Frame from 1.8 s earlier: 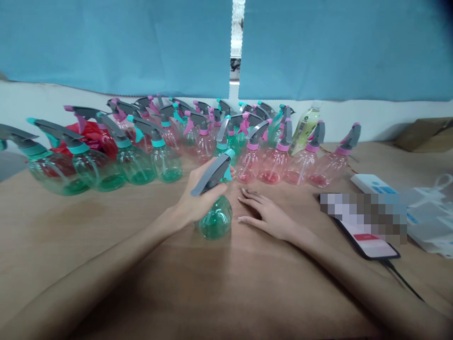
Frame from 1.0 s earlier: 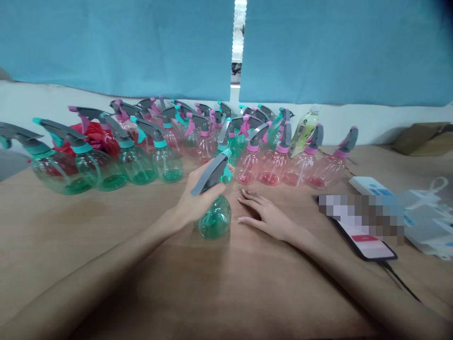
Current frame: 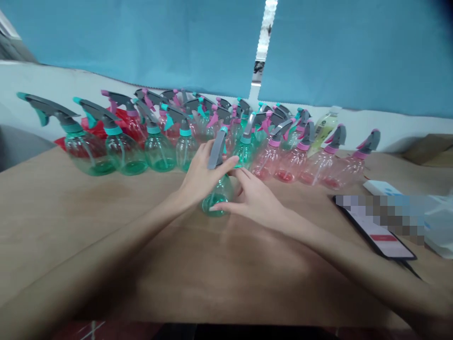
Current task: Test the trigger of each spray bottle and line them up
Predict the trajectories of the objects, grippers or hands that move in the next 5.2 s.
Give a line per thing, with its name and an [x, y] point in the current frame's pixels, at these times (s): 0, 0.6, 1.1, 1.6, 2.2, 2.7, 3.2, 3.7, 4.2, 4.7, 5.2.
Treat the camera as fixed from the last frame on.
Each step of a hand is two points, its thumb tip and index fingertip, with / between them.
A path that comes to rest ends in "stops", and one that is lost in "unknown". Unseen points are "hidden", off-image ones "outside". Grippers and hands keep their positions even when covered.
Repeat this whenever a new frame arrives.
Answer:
green spray bottle with grey and teal trigger: [217, 185] [215, 160] [213, 155] [212, 154] [214, 147] stops
green spray bottle with grey and teal trigger: [187, 148] [187, 148] [187, 148] [187, 148] [187, 154] [196, 185] [214, 197] [236, 199] [240, 195] [240, 194] [232, 187]
left hand: [235, 160]/[228, 147] [147, 155]/[143, 149] [164, 137]/[144, 141] [169, 139]/[155, 138] [196, 145]/[178, 144] [200, 179]/[198, 168] [213, 189]/[212, 166] [256, 171]/[257, 157] [253, 173]/[262, 159] [252, 172]/[257, 168] [244, 165]/[248, 157]
right hand: [214, 208]/[220, 172] [205, 166]/[221, 151] [204, 159]/[221, 146] [206, 160]/[223, 137] [203, 176]/[206, 163] [181, 202]/[199, 168] [201, 215]/[215, 176] [223, 220]/[234, 179] [261, 198]/[255, 193] [255, 217]/[251, 190] [256, 217]/[251, 190]

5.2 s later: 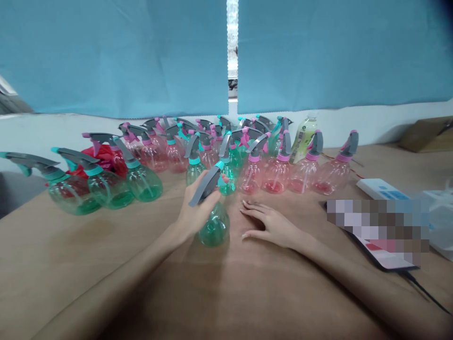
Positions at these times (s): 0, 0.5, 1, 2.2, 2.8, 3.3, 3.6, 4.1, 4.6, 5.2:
left hand: [220, 192]/[225, 183] [221, 190]/[224, 170] [220, 191]/[225, 172] [221, 191]/[224, 189] [219, 191]/[226, 175] [219, 191]/[225, 176] [221, 192]/[226, 173] [221, 196]/[227, 171] [220, 195]/[226, 173] [220, 194]/[226, 179]

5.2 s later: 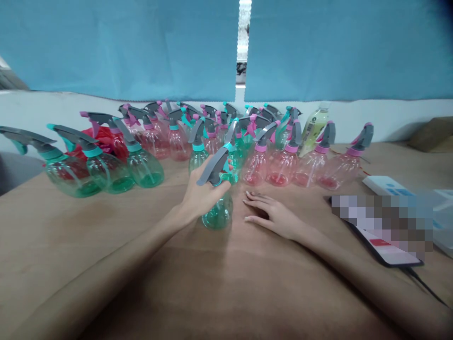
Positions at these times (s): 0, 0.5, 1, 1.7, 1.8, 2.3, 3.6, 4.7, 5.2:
left hand: [224, 182]/[231, 166] [225, 182]/[228, 170] [228, 183]/[233, 157] [229, 182]/[234, 155] [228, 183]/[233, 155] [228, 182]/[234, 157] [226, 182]/[230, 169] [226, 181]/[231, 162] [226, 182]/[231, 162]

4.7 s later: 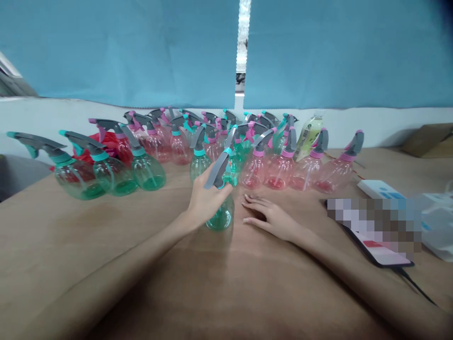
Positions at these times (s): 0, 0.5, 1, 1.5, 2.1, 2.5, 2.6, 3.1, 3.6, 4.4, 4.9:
green spray bottle with grey and teal trigger: [219, 201] [219, 201] [219, 200] [218, 202] [218, 201] [220, 202] [221, 203] [211, 200] [168, 206] [169, 185] [168, 183]
left hand: [226, 184]/[230, 166] [225, 184]/[230, 166] [226, 184]/[230, 165] [225, 185]/[231, 174] [225, 186]/[232, 166] [230, 183]/[235, 166] [230, 184]/[234, 164] [220, 182]/[218, 157] [169, 182]/[165, 168] [127, 178]/[124, 175] [154, 166]/[137, 171]
right hand: [246, 223]/[241, 204] [246, 223]/[241, 204] [246, 223]/[241, 204] [246, 223]/[241, 204] [246, 223]/[241, 204] [246, 223]/[240, 204] [246, 223]/[240, 204] [226, 219]/[223, 193] [154, 216]/[161, 185] [152, 191]/[176, 170] [155, 187]/[175, 175]

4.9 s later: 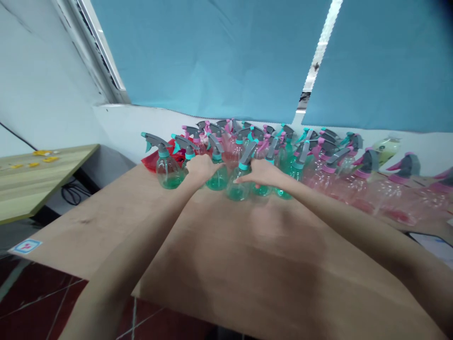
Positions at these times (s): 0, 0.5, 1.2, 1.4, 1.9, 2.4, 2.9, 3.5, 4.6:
green spray bottle with grey and teal trigger: [239, 180] [241, 177] [240, 174] [242, 167] stops
green spray bottle with grey and teal trigger: [217, 171] [218, 180] [220, 198] [229, 200] [309, 215] [345, 225] [332, 223] [329, 221] [328, 219]
right hand: [235, 182]/[246, 174] [237, 180]/[247, 173] [238, 180]/[246, 160] [256, 200]/[253, 170] [315, 240]/[305, 198] [342, 251]/[332, 201] [347, 254]/[326, 215] [335, 253]/[322, 216] [332, 245]/[322, 216]

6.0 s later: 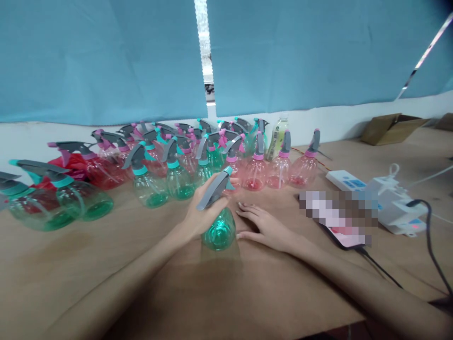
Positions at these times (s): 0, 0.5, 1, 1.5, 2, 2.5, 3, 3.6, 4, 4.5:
left hand: [228, 198]/[235, 179] [230, 197]/[238, 182] [229, 198]/[237, 182] [226, 198]/[234, 189] [226, 199]/[232, 195] [225, 199]/[235, 185] [227, 198]/[234, 186] [227, 199]/[233, 183] [226, 198]/[230, 189] [225, 198]/[230, 190]

